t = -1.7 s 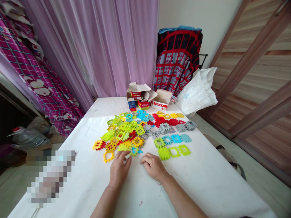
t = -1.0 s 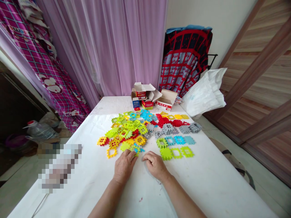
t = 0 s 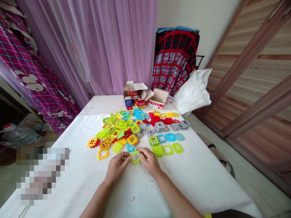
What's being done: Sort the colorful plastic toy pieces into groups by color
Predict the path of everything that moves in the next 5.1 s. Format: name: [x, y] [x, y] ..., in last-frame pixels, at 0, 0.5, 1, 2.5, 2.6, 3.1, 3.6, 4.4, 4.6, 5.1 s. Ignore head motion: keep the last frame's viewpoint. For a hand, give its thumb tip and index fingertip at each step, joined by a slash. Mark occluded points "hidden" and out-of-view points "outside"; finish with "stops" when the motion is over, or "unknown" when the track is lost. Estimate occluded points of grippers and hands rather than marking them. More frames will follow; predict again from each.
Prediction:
green square frame piece: [135, 157] [137, 156] [162, 148] [169, 149] stops
solid green square piece: [117, 148] [117, 148] [117, 148] [117, 148] [117, 148] [117, 148] [117, 148] [121, 150] [128, 156] [131, 161]
left hand: [130, 157]/[129, 156] [134, 157]/[131, 160] [135, 160]/[135, 163] [136, 161]/[135, 162] [136, 161]/[135, 162] [116, 153]/[115, 151] [116, 152]/[110, 145] [120, 156]/[117, 146] [125, 162]/[126, 149] [128, 166]/[131, 155]
right hand: [140, 153]/[136, 149] [138, 163]/[139, 149] [160, 155]/[157, 143] [173, 151]/[165, 145] [168, 153]/[160, 148] [133, 165]/[128, 167] [135, 164]/[130, 164] [136, 164]/[130, 160] [137, 162]/[134, 147] [132, 168]/[129, 155]

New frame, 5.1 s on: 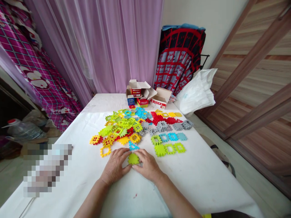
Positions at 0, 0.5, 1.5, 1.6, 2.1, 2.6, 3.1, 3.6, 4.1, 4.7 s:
solid green square piece: [133, 159] [136, 159] [161, 148] stops
blue triangle piece: [133, 146] [133, 146] [133, 146] [133, 146] [133, 146] [133, 146] [133, 146] [133, 148] [134, 152] [129, 147]
left hand: [130, 164]/[133, 153] [130, 163]/[131, 155] [129, 160]/[131, 156] [129, 160]/[131, 156] [129, 160]/[131, 156] [127, 157]/[130, 156] [129, 156]/[132, 149] [132, 152]/[132, 150] [133, 159]/[134, 156] [126, 147]/[126, 149]
right hand: [134, 166]/[131, 153] [137, 165]/[135, 155] [166, 154]/[161, 146] [166, 154]/[161, 146] [165, 153]/[161, 146] [139, 162]/[136, 163] [139, 159]/[137, 160] [141, 157]/[138, 159] [139, 157]/[137, 156] [140, 155]/[138, 151]

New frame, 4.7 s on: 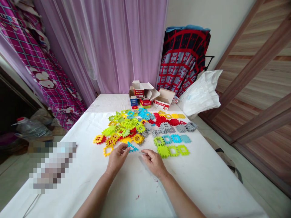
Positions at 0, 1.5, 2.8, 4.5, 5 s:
blue triangle piece: [132, 148] [113, 132] stops
yellow square frame piece: [108, 151] [116, 150] [138, 140] [167, 114] [166, 114]
left hand: [129, 148]/[129, 149] [117, 152]/[117, 152] [137, 140]/[135, 141] unknown
right hand: [143, 156]/[140, 152] [144, 157]/[140, 157] [141, 145]/[141, 137] [171, 116]/[169, 114] [171, 119]/[168, 115]

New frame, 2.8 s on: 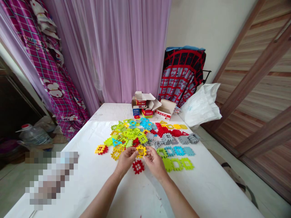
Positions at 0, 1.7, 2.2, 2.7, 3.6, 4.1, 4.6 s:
yellow square frame piece: [141, 151] [169, 125] [168, 124] [169, 123] [173, 125] stops
yellow piece with arched hole: [140, 150] [140, 150] [140, 150] [140, 150] [140, 151] [138, 158] [139, 153]
right hand: [143, 157]/[144, 148] [173, 127]/[171, 124] [173, 129]/[170, 126] [172, 125]/[169, 123] [140, 155]/[140, 148] [140, 155]/[137, 157] [143, 160]/[140, 149]

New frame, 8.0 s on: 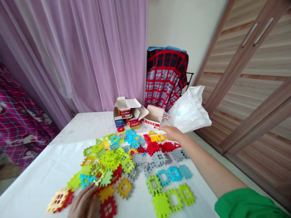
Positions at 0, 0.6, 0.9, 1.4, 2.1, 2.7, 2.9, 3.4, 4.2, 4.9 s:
yellow window grid piece: [58, 200] [58, 200] [59, 201] [63, 199] [112, 203] [118, 201] [122, 195] [117, 198] [120, 205] [120, 207]
right hand: [164, 135]/[158, 130] [120, 193]/[112, 190] [123, 202]/[116, 200] [121, 204]/[114, 204] [121, 205]/[118, 203] [124, 202]/[126, 214] [128, 198]/[129, 210] [123, 208]/[122, 212] [126, 202]/[124, 194] outside/[120, 196]

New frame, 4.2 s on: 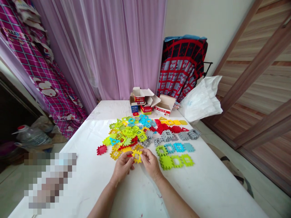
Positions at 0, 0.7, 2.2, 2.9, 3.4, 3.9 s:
yellow window grid piece: [137, 156] [137, 157] [164, 120] stops
right hand: [141, 155]/[140, 151] [137, 165]/[137, 151] [168, 122]/[166, 116] [167, 124]/[163, 117] [155, 129]/[152, 127] [140, 157]/[139, 150]

